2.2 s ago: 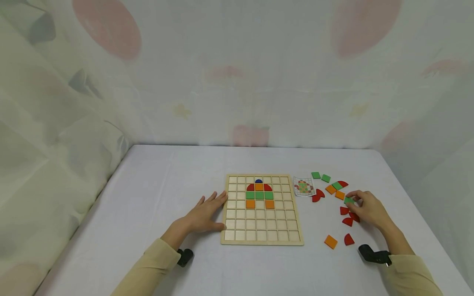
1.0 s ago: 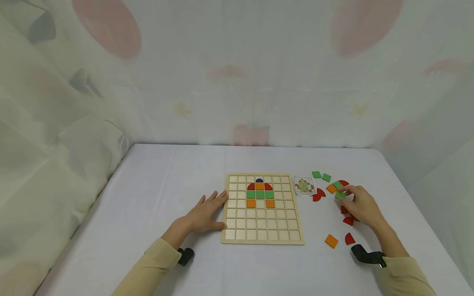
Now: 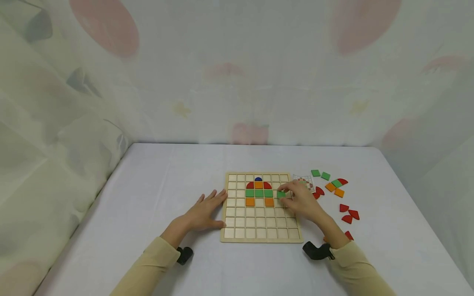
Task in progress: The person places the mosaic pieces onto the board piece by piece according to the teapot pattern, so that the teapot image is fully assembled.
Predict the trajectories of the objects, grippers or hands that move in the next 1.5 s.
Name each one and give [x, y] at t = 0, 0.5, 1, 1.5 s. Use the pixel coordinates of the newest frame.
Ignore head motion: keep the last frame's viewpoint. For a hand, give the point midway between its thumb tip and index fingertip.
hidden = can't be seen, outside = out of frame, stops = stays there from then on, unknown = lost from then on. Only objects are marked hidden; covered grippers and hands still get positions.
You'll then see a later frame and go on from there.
green square tile: [281, 195] [264, 200] [260, 202] [260, 201]
right hand: [275, 197] [256, 203] [252, 205] [253, 204]

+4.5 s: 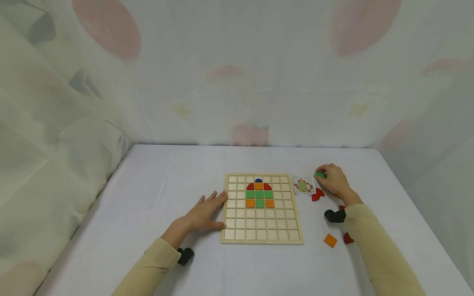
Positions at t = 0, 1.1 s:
green square tile: [319, 174] [304, 183]
right hand: [314, 175] [299, 185]

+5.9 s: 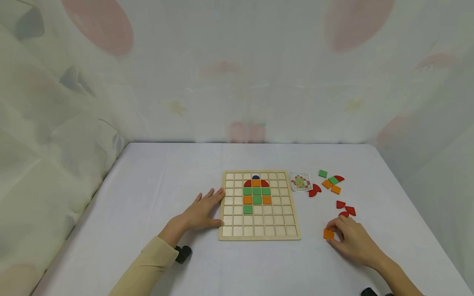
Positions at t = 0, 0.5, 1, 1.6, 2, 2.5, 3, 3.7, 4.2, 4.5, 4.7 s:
orange square tile: [329, 234] [326, 234] [308, 229] [283, 220] [269, 213] [260, 209] stops
right hand: [323, 237] [321, 237] [302, 233] [276, 224] [262, 215] [253, 210] [252, 210] [251, 212] [256, 206] [270, 199] [279, 193]

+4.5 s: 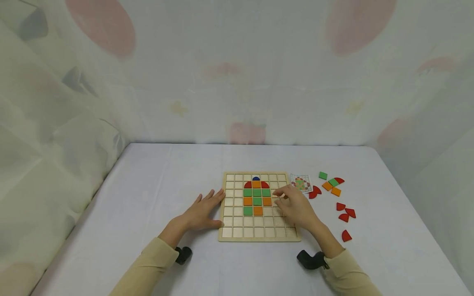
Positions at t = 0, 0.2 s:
right hand: [270, 200] [279, 195]

